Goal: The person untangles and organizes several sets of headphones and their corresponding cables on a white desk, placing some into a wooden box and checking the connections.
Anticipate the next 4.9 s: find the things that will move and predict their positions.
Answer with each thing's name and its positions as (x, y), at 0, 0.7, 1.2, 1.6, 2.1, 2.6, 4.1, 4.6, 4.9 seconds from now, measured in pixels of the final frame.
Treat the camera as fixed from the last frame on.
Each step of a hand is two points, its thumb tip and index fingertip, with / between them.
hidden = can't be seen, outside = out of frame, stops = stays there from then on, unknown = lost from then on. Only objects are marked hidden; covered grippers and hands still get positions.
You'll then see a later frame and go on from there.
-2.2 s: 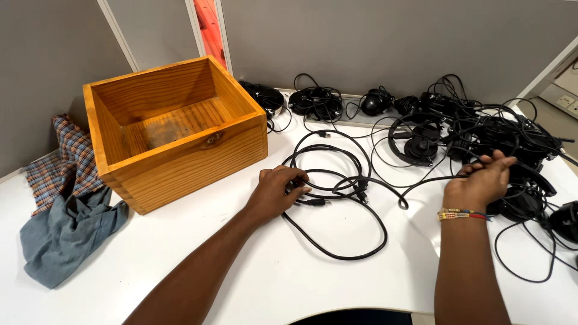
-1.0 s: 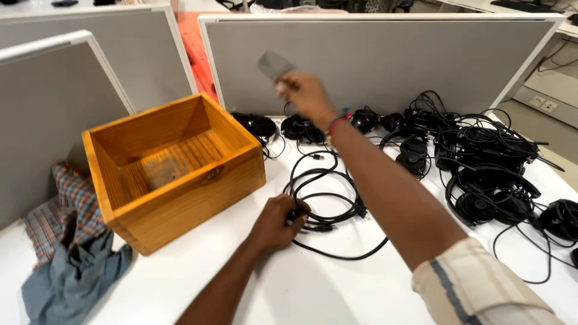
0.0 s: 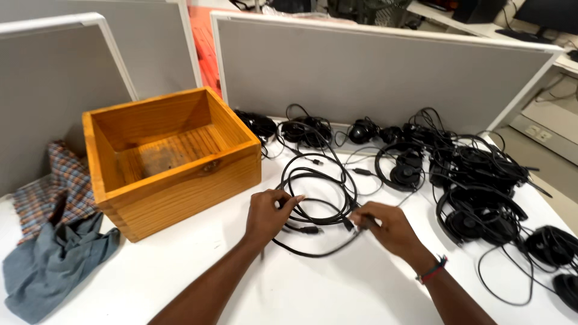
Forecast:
thick black HDMI cable: (325, 208) (317, 175) (314, 173) (310, 180) (326, 173) (330, 181) (335, 176) (334, 198) (331, 196)
left hand: (300, 200)/(290, 206) (301, 200)/(303, 181) (301, 200)/(294, 193) (303, 202)/(308, 201) (310, 205)/(309, 201) (294, 204)/(303, 200) (305, 206)/(302, 204) (307, 215)/(305, 209) (296, 211)/(306, 201)
right hand: (353, 220)/(352, 216) (351, 167)/(356, 177) (330, 199)/(331, 190) (330, 199)/(332, 190) (380, 169)/(382, 160) (374, 175)/(376, 164) (423, 173)/(445, 157) (326, 208)/(310, 200) (349, 196)/(338, 186)

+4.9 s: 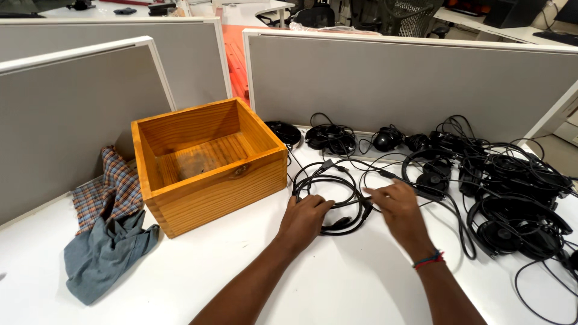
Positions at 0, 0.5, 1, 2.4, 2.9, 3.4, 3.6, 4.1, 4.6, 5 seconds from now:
thick black HDMI cable: (357, 199) (364, 197) (364, 190) (352, 190) (346, 194) (343, 193) (336, 190) (339, 193) (341, 189) (338, 193)
thin black headphone cord: (294, 161) (294, 161) (294, 161) (294, 161) (294, 161) (294, 161) (294, 154) (305, 149) (296, 83) (286, 100)
left hand: (323, 212)/(332, 203) (314, 209)/(330, 197) (322, 208)/(322, 202) (321, 208)/(326, 196) (321, 204)/(322, 191) (320, 205)/(321, 194) (320, 207)/(323, 195) (324, 214)/(332, 206) stops
right hand: (375, 199)/(364, 189) (427, 180)/(425, 175) (459, 183)/(457, 178) (383, 175)/(365, 172) (411, 173)/(375, 164) (303, 158)/(319, 157) (289, 169)/(307, 158) (324, 158)/(326, 157) (300, 64)/(298, 63) (284, 125)/(296, 124)

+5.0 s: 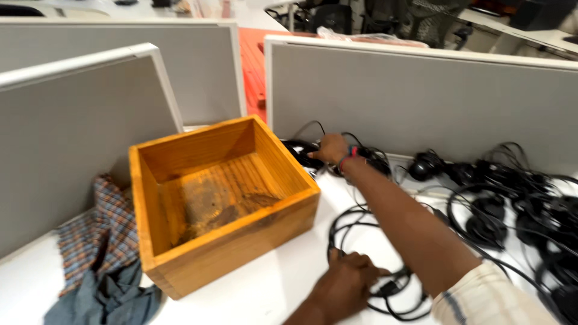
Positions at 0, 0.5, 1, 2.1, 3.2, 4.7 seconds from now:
thick black HDMI cable: (388, 262) (424, 285) (434, 287) (421, 277) (407, 283) outside
left hand: (365, 291)/(386, 278) (378, 298)/(392, 289) outside/(402, 313) (333, 269)/(322, 241) (327, 286)/(339, 288) unknown
right hand: (309, 154)/(323, 154) outside outside/(568, 296) outside (485, 319)/(487, 273) (500, 307)/(472, 293)

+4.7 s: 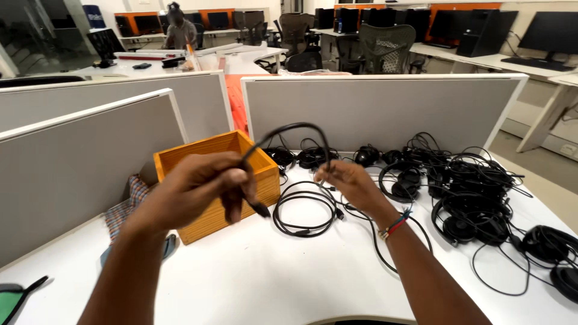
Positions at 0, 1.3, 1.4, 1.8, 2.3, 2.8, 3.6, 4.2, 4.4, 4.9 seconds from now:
thick black HDMI cable: (312, 149) (308, 216) (300, 210) (303, 212) (317, 185) (310, 146) (300, 194) (299, 194) (275, 178) (231, 154)
left hand: (240, 170)/(246, 189) (296, 232)/(300, 210) (310, 235)/(305, 215) (302, 175)/(318, 189) (285, 135)/(296, 160) (302, 183)/(298, 182) (291, 195)/(292, 176) (313, 183)/(319, 199) (294, 170)/(297, 181) (229, 136)/(224, 118)
right hand: (322, 176)/(317, 177) (316, 239)/(306, 213) (316, 240)/(309, 211) (301, 240)/(312, 194) (337, 193)/(335, 187) (340, 182)/(332, 187) (336, 195)/(335, 189) (334, 197)/(334, 189) (338, 200)/(340, 191) (364, 202)/(360, 204)

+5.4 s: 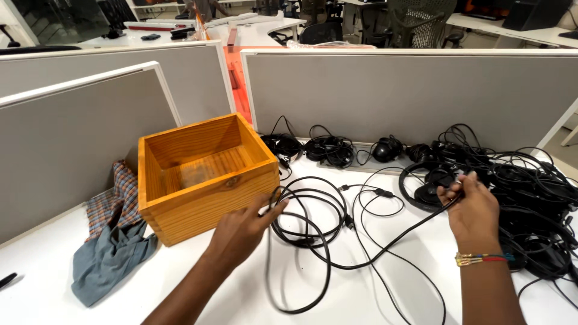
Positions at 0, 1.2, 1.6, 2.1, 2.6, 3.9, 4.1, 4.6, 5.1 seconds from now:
thick black HDMI cable: (325, 257) (300, 249) (310, 253) (312, 244) (256, 199) (290, 185) (273, 180) (322, 243) (326, 278)
left hand: (259, 217)/(282, 201) (276, 233)/(267, 236) (290, 237)/(298, 212) (288, 230)/(313, 202) (236, 153)/(242, 150) (255, 186)/(263, 184) (269, 202)/(284, 204) (279, 201)/(280, 189) (314, 227)/(326, 214)
right hand: (474, 174)/(460, 181) (315, 239)/(304, 216) (327, 245)/(310, 239) (331, 232)/(327, 227) (316, 260)/(320, 251) (365, 197)/(348, 184) (369, 197)/(357, 183) (330, 230)/(315, 223) (327, 271)/(315, 276)

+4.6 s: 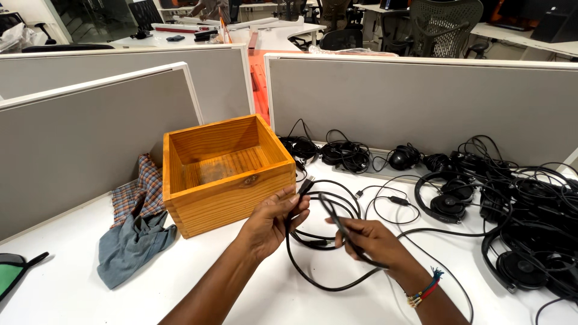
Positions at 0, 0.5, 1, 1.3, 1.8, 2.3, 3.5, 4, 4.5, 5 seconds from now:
thick black HDMI cable: (334, 242) (337, 276) (332, 275) (325, 285) (322, 283) (323, 245) (331, 175) (345, 199) (351, 190) (342, 207)
left hand: (294, 198)/(295, 187) (329, 225)/(340, 213) (317, 264)/(328, 269) (298, 290)/(309, 262) (303, 246)/(313, 235) (293, 209)/(303, 224) (280, 160)/(294, 176) (317, 200)/(329, 213) (318, 188)/(330, 194) (324, 221)/(308, 209)
right hand: (342, 230)/(328, 222) (338, 270)/(325, 274) (339, 250)/(336, 251) (328, 259)/(335, 259) (327, 256)/(335, 253) (356, 211)/(354, 220) (380, 199)/(369, 200) (384, 197)/(372, 186) (392, 192)/(375, 184) (369, 200)/(356, 203)

